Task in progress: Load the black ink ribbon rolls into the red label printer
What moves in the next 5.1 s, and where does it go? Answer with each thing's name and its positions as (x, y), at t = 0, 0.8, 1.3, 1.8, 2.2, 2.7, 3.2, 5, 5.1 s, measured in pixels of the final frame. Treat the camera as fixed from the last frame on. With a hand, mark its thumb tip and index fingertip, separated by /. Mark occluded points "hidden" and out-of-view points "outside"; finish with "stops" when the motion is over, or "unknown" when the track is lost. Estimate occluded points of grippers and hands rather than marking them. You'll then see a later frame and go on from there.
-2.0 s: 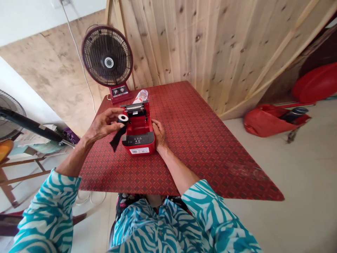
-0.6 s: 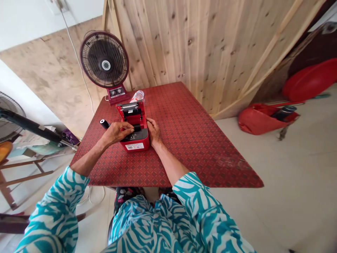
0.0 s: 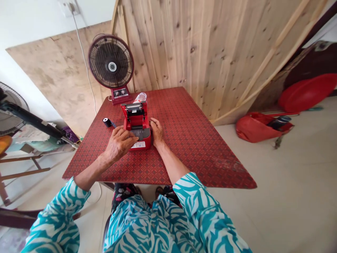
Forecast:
black ink ribbon roll: (137, 129) hidden hidden hidden hidden (142, 126) (137, 126) (114, 116) (117, 118)
left hand: (136, 141)/(139, 141) (133, 147)/(139, 141) (126, 124)/(125, 120) (126, 127)/(128, 121) (126, 135)/(128, 122) (127, 135)/(129, 122) (134, 130)/(136, 132) (117, 119)/(114, 114) (119, 121)/(117, 118)

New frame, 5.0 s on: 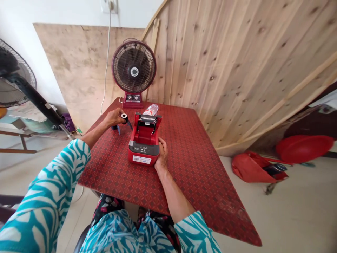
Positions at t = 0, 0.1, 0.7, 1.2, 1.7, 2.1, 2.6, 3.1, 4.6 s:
black ink ribbon roll: (114, 126) (114, 126) (114, 124) (114, 121) (147, 135) (146, 136) (150, 140) (149, 140) (145, 142)
left hand: (124, 122)/(123, 117) (126, 125)/(124, 121) (113, 127)/(112, 121) (115, 124)/(117, 119) (143, 137)/(148, 133) (145, 139)/(149, 137) (146, 143)/(148, 142) (147, 142)/(149, 144) (140, 162)/(149, 159)
right hand: (159, 142)/(157, 138) (159, 142)/(157, 139) (159, 142)/(157, 138) (159, 141)/(156, 137) (158, 140)/(156, 136) (158, 140)/(156, 136) (158, 141)/(156, 136) (158, 141)/(155, 136) (163, 115)/(156, 115)

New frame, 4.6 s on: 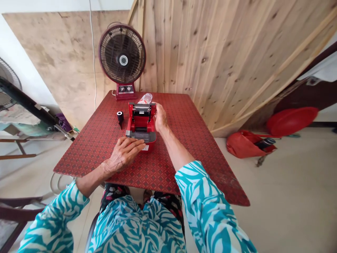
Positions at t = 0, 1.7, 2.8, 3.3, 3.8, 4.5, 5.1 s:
black ink ribbon roll: (141, 130) hidden (140, 125) (142, 127) (143, 127) (105, 113) (111, 116)
left hand: (138, 150)/(147, 146) (129, 133)/(131, 123) (129, 135)/(131, 123) (143, 132)/(144, 130) (144, 131)/(145, 127) (107, 116)/(104, 111) (115, 115)/(115, 112)
right hand: (157, 102)/(150, 103) (159, 130)/(156, 124) (158, 128)/(157, 123) (160, 133)/(159, 128) (158, 132)/(154, 130) (155, 133)/(152, 130) (155, 133)/(151, 129)

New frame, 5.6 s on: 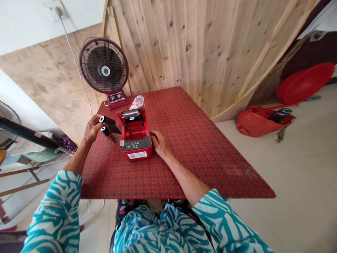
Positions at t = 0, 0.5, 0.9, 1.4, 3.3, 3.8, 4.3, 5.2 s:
black ink ribbon roll: (104, 120) (135, 129) (138, 132) (139, 136) hidden hidden hidden hidden
left hand: (107, 124)/(104, 119) (135, 132)/(139, 128) (138, 134)/(141, 132) (139, 137)/(138, 137) (118, 137)/(118, 131) (125, 136)/(122, 127) (122, 138)/(125, 132) (126, 144)/(126, 131)
right hand: (152, 136)/(147, 134) (151, 135)/(146, 133) (151, 135)/(146, 133) (152, 136)/(146, 133) (148, 132)/(145, 126) (149, 133)/(147, 124) (152, 134)/(149, 130) (156, 139)/(154, 136)

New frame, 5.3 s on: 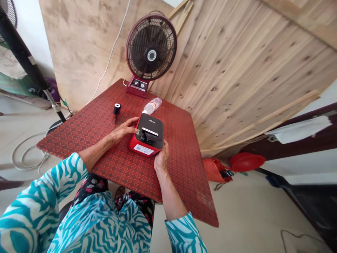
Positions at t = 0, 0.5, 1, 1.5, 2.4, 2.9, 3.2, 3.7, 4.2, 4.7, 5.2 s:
black ink ribbon roll: hidden (148, 126) (148, 126) (147, 125) (145, 125) (147, 126) (147, 126) (188, 135) (177, 140) stops
left hand: (136, 130)/(140, 119) (137, 132)/(141, 119) (136, 131)/(141, 119) (137, 131)/(141, 120) (137, 131)/(141, 121) (137, 131)/(141, 120) (138, 131)/(141, 120) (138, 130)/(141, 120) (137, 127)/(139, 118) (113, 108)/(109, 100) (117, 110)/(115, 101)
right hand: (161, 142)/(159, 138) (161, 143)/(159, 139) (170, 138)/(167, 134) (146, 130)/(143, 128) (143, 129)/(144, 126) (146, 129)/(145, 126) (145, 128)/(147, 124) (191, 131)/(192, 130) (174, 139)/(177, 138) (174, 138)/(177, 136) (183, 137)/(181, 136)

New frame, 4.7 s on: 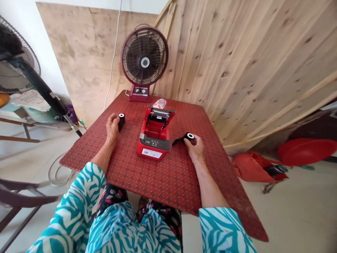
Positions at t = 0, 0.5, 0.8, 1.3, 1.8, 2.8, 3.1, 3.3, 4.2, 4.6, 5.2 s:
black ink ribbon roll: (122, 119) (121, 118) (120, 118) (155, 127) (153, 127) hidden hidden hidden (152, 133) (152, 134) (155, 136)
left hand: (118, 119)/(115, 113) (123, 120)/(120, 112) (123, 119)/(121, 115) (159, 131)/(159, 126) (154, 133)/(154, 135) (156, 121)/(154, 120) (151, 134)/(152, 130) (152, 135)/(153, 130) (152, 118)/(156, 115) (151, 118)/(156, 115) (150, 124)/(155, 120)
right hand: (185, 138)/(189, 135) (195, 136)/(194, 135) (196, 136)/(193, 135) (196, 134)/(191, 134) (195, 133)/(190, 133) (197, 134)/(192, 133) (197, 134)/(192, 133) (196, 135)/(191, 134) (159, 135)/(157, 139) (159, 132)/(158, 138) (160, 148)/(156, 150)

